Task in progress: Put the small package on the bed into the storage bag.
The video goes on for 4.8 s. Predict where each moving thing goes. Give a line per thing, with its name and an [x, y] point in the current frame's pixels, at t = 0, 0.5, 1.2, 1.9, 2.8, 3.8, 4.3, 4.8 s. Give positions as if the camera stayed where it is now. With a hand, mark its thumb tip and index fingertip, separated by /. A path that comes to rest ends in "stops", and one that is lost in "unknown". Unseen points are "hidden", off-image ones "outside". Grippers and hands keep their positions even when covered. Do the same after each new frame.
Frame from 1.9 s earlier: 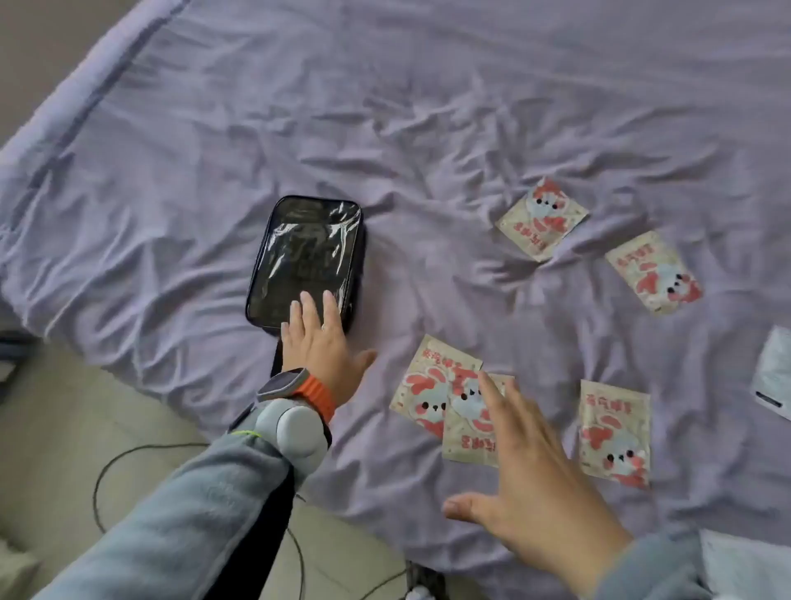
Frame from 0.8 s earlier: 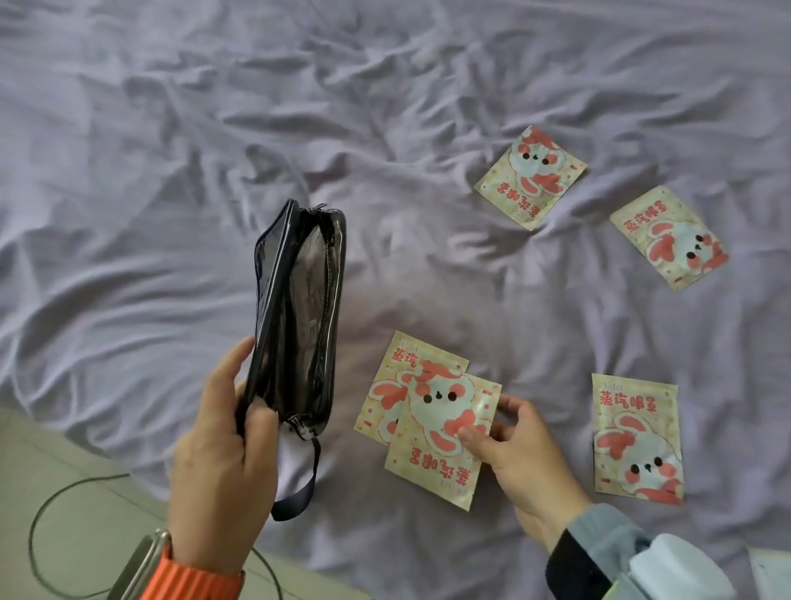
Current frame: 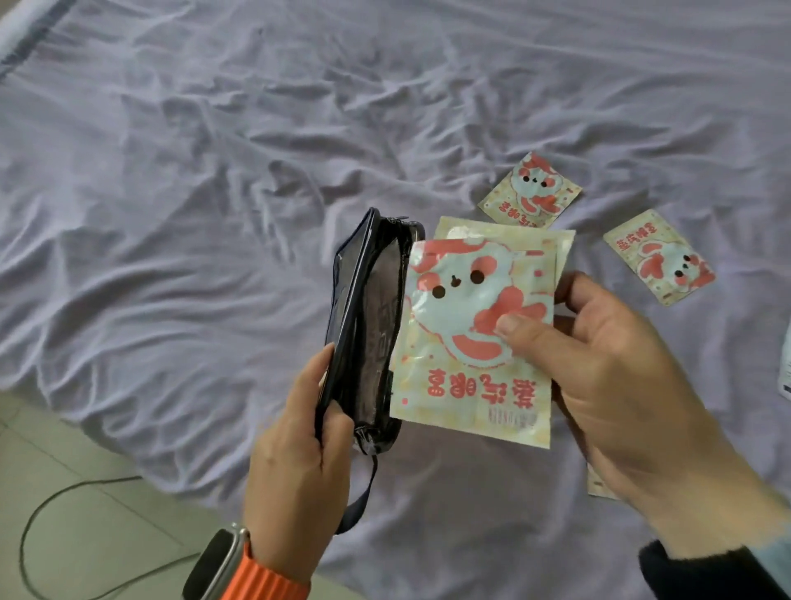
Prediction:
black translucent storage bag: [373, 329] [552, 363] [639, 362] outside outside outside [739, 270] [633, 218]
yellow bunny eye mask packet: [476, 339] [544, 377] [639, 378] hidden hidden hidden hidden hidden
yellow bunny eye mask packet: [601, 482] [601, 482] [620, 442] outside outside hidden hidden hidden
face-down eye mask packet: [772, 598] [772, 598] [772, 598] outside [722, 522] hidden hidden hidden
face-down eye mask packet: [785, 365] [785, 365] [785, 365] [785, 365] [785, 365] [785, 365] outside [678, 266]
left hand: [334, 411]/[338, 344] [512, 443]/[515, 374] [599, 424]/[605, 348] [758, 474]/[763, 406] outside [768, 372]/[790, 297] [708, 300]/[710, 235] [606, 247]/[616, 193]
right hand: [494, 321]/[493, 298] [667, 381]/[661, 387] [622, 452]/[633, 442] outside outside outside outside [715, 261]/[750, 241]

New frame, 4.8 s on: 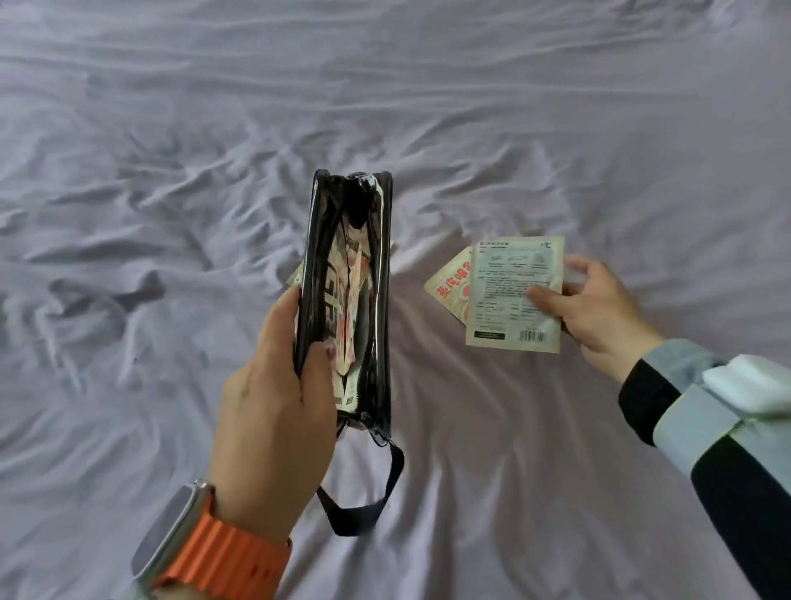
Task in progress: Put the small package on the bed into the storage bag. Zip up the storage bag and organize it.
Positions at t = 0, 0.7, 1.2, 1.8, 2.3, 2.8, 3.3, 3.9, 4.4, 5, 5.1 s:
black translucent storage bag: [346, 303] [196, 239] [223, 242] [507, 348] [685, 578] [578, 582] [564, 590] [532, 562] [560, 550] outside outside
face-down eye mask packet: [515, 294] [349, 274] [379, 192] [538, 310] hidden hidden hidden hidden hidden hidden hidden
yellow bunny eye mask packet: [454, 285] [308, 280] [322, 213] hidden hidden hidden hidden hidden hidden hidden hidden
yellow bunny eye mask packet: [295, 275] [316, 284] [237, 202] hidden hidden hidden hidden hidden hidden hidden hidden
left hand: [319, 345]/[317, 281] [173, 278]/[164, 221] [206, 280]/[200, 227] [470, 389]/[478, 305] [574, 571]/[647, 488] [496, 519]/[508, 478] [362, 513]/[388, 483] [415, 521]/[436, 465] [411, 510]/[444, 481] [428, 537]/[468, 508] [439, 545]/[482, 503]
right hand: [523, 294]/[560, 262] [347, 267]/[357, 262] [375, 182]/[399, 165] [557, 286]/[587, 205] [693, 554]/[655, 506] outside/[563, 594] [377, 567]/[425, 557] [566, 526]/[578, 538] [743, 559]/outside [682, 592]/outside [610, 579]/outside

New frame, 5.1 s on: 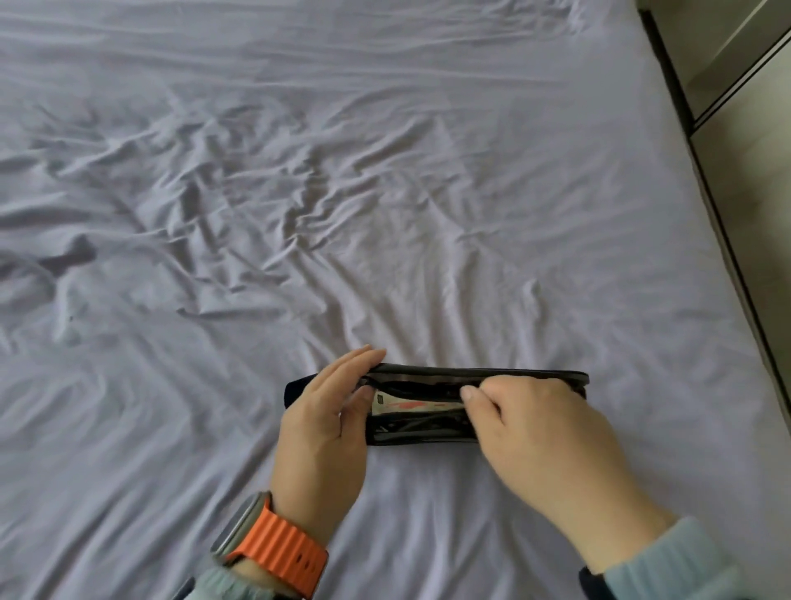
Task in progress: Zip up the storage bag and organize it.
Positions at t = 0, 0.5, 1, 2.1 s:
black translucent storage bag: [470, 406] [478, 414] [478, 399] [456, 414]
left hand: [359, 390]/[385, 348] [373, 411]/[367, 365] [371, 379]/[378, 356] [366, 368]/[378, 383]
right hand: [466, 373]/[504, 427] [339, 365]/[369, 405] [508, 325]/[490, 367] [607, 321]/[559, 360]

